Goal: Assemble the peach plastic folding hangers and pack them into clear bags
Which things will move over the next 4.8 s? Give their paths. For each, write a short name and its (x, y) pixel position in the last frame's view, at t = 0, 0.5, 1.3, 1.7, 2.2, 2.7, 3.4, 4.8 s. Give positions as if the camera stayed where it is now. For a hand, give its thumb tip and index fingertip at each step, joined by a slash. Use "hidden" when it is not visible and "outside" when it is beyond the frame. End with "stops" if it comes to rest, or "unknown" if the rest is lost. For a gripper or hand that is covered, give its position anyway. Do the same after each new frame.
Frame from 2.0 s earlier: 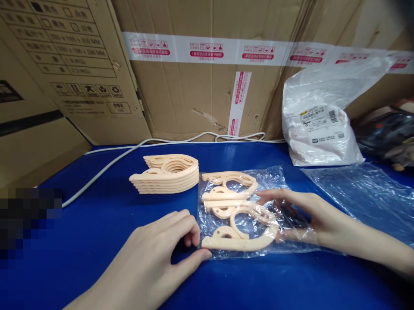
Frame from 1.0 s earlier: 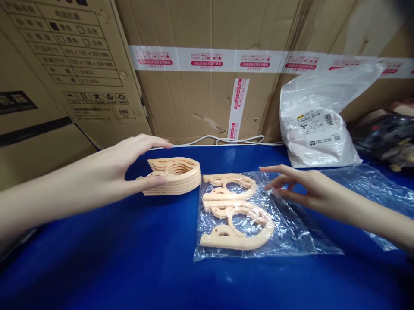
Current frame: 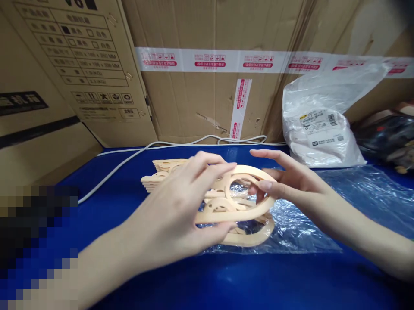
clear plastic bag: (272, 222) (272, 222) (272, 222) (272, 222) (272, 222) (272, 222) hidden (258, 215)
peach folding hanger: (234, 195) (238, 204) (241, 208) (242, 215) (248, 202) (265, 184) (294, 199) (236, 199)
left hand: (224, 213)/(236, 167) (234, 233)/(238, 179) (235, 234)/(239, 185) (247, 244)/(246, 188) (241, 204)/(232, 212) (233, 203)/(227, 193) unknown
right hand: (259, 179)/(249, 154) (261, 193)/(251, 157) (265, 204)/(256, 159) (259, 236)/(240, 192) (255, 226)/(245, 178) (273, 208)/(266, 151) (308, 214)/(277, 167) (262, 207)/(249, 167)

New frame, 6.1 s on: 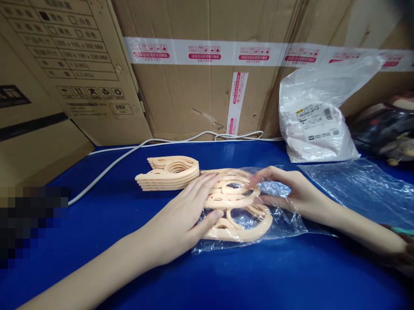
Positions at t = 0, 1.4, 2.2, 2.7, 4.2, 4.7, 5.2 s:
clear plastic bag: (256, 211) (273, 213) (248, 196) (234, 183) (216, 152) stops
peach folding hanger: (237, 223) (256, 221) (229, 203) (226, 193) (213, 158) stops
peach folding hanger: (232, 189) (232, 182) (234, 180) (226, 168) (211, 145) stops
clear plastic bag: (362, 189) (362, 189) (362, 189) (362, 189) (364, 216) (266, 263) (240, 236)
left hand: (222, 213)/(223, 178) (283, 247)/(276, 205) (276, 239)/(270, 240) (267, 218)/(263, 217) (270, 226)/(259, 190) (218, 251)/(208, 209) (196, 232)/(195, 188)
right hand: (257, 201)/(253, 188) (271, 160)/(262, 149) (259, 183)/(245, 169) (243, 173)/(230, 161) (354, 197)/(323, 194) (255, 223)/(250, 221) (260, 199)/(274, 218)

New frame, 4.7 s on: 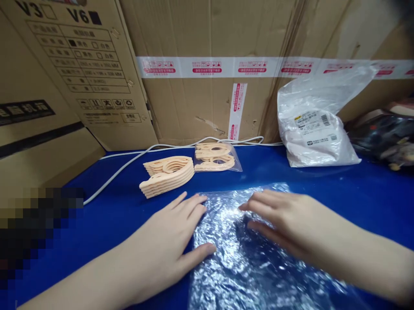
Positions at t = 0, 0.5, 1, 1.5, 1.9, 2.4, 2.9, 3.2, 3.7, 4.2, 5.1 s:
clear plastic bag: (259, 254) (238, 232) (235, 238) (243, 234) (233, 226) (236, 230) stops
peach folding hanger: (168, 170) (168, 170) (168, 170) (168, 170) (168, 170) (171, 168) (170, 167) (175, 162) (236, 199) (235, 202) (245, 214)
left hand: (219, 248)/(210, 210) (199, 231)/(199, 191) (202, 235)/(201, 189) (213, 307)/(213, 203) (190, 227)/(190, 162) (172, 179)/(171, 155) (178, 175)/(172, 150) (179, 176)/(177, 144) (232, 228)/(235, 175) (228, 227)/(230, 180) (243, 246)/(240, 186)
right hand: (253, 223)/(249, 221) (258, 201)/(272, 220) (243, 261)/(214, 210) (242, 255)/(214, 205) (277, 244)/(250, 206) (282, 207)/(264, 198) (273, 196)/(256, 188) (265, 189)/(254, 181) (254, 184)/(246, 171) (253, 189)/(248, 181) (253, 229)/(238, 188)

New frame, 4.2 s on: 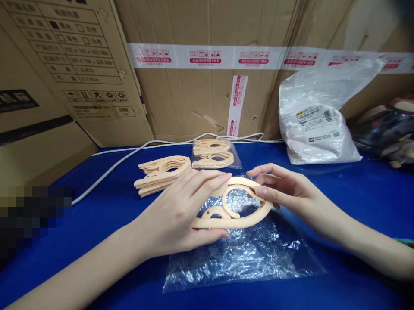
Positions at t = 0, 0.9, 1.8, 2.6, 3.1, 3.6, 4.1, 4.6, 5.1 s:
peach folding hanger: (234, 203) (246, 217) (286, 194) (227, 198) (217, 194) (220, 201) (217, 200) (217, 199) (214, 199)
left hand: (226, 229)/(229, 178) (242, 250)/(240, 185) (195, 268)/(206, 187) (201, 265)/(221, 208) (202, 265)/(227, 207) (208, 224)/(208, 185) (208, 218)/(214, 186) (206, 215)/(215, 185) (203, 206)/(209, 169)
right hand: (254, 188)/(248, 179) (253, 231)/(237, 187) (299, 205)/(273, 169) (252, 202)/(243, 171) (247, 198)/(240, 170) (252, 206)/(235, 181) (249, 203)/(236, 179) (263, 200)/(243, 178) (265, 200)/(247, 192)

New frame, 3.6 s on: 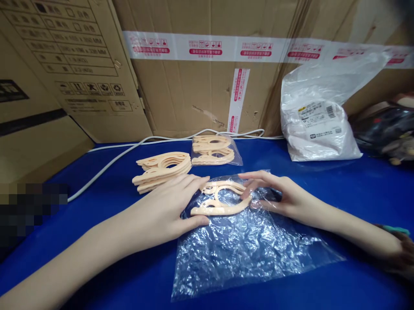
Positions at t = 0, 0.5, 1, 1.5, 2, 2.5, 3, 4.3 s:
peach folding hanger: (164, 164) (164, 164) (164, 164) (164, 164) (165, 166) (211, 186) (271, 182) (235, 237)
left hand: (210, 221)/(209, 182) (210, 214)/(215, 182) (207, 211)/(216, 182) (204, 203)/(210, 165) (169, 178)/(165, 147) (209, 207)/(213, 154) (221, 212)/(230, 169) (213, 265)/(219, 191)
right hand: (254, 202)/(237, 177) (251, 199)/(238, 175) (266, 197)/(244, 175) (267, 197)/(249, 188) (273, 186)/(257, 175) (260, 211)/(247, 173) (280, 203)/(268, 151) (267, 247)/(240, 186)

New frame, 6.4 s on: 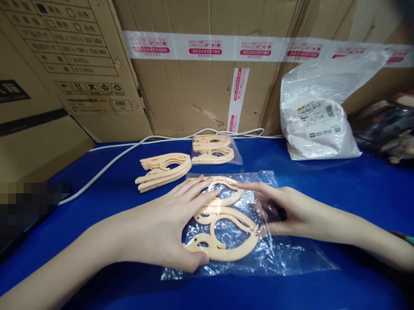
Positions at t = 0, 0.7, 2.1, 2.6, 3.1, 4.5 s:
peach folding hanger: (165, 166) (165, 166) (245, 217) (307, 194) (251, 193) (214, 189)
left hand: (202, 260)/(217, 191) (199, 220)/(204, 164) (248, 252)/(246, 181) (187, 183)/(203, 180) (190, 182)/(206, 183) (187, 174)/(194, 177)
right hand: (257, 233)/(233, 185) (260, 207)/(242, 183) (254, 247)/(236, 192) (316, 202)/(287, 163) (258, 212)/(247, 166) (239, 198)/(233, 169)

